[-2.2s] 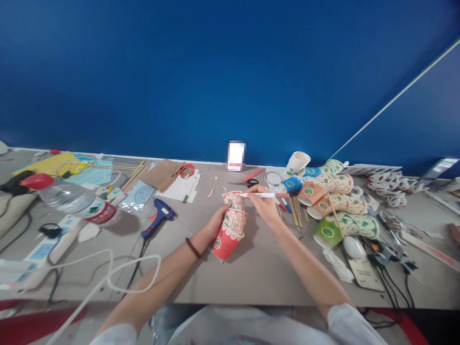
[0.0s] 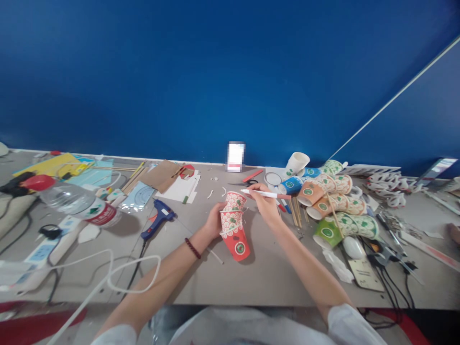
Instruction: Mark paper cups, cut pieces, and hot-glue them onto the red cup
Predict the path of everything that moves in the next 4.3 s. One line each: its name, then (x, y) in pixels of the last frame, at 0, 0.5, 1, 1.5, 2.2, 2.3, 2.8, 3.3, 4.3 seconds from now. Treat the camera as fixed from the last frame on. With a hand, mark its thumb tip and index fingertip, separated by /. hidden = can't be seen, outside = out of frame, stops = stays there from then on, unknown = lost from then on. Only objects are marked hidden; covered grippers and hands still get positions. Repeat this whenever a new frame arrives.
red and white patterned paper cup assembly: (233, 225) (232, 226) (227, 223) (229, 222) (237, 213) (235, 209) (233, 199) (237, 194) (240, 192)
white marker with red tip: (259, 193) (259, 193) (259, 194) (262, 192) (268, 185) (267, 186) (256, 193) (257, 194) (264, 193)
left hand: (228, 203)/(240, 204) (227, 199)/(237, 204) (226, 201)/(237, 203) (229, 199)/(245, 204) (232, 205)/(229, 196) (231, 205)/(225, 195) (227, 199)/(224, 194) (232, 202)/(232, 200) (247, 217)/(246, 215)
right hand: (250, 190)/(250, 191) (251, 190)/(250, 191) (246, 195)/(244, 185) (248, 194)/(246, 184) (258, 183)/(258, 174) (258, 183)/(258, 174) (245, 204)/(248, 185) (248, 200)/(250, 183) (262, 191)/(261, 184)

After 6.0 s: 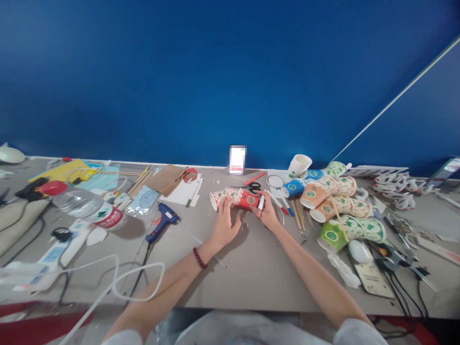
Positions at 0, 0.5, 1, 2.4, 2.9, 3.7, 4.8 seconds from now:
red and white patterned paper cup assembly: (236, 198) (235, 199) (235, 199) (235, 199) (236, 198) (235, 195) (198, 177)
white marker with red tip: (261, 203) (260, 213) (316, 241) (277, 256) (281, 221) (262, 180) (266, 181)
left hand: (237, 218)/(236, 200) (255, 230)/(250, 232) (268, 285)/(266, 291) (256, 259)/(258, 260) (239, 205)/(242, 199) (230, 202)/(229, 192) (202, 188)/(196, 184)
right hand: (252, 206)/(257, 194) (256, 208)/(258, 199) (309, 229)/(300, 221) (271, 240)/(266, 268) (270, 213)/(265, 216) (265, 185)/(261, 180) (268, 185)/(266, 181)

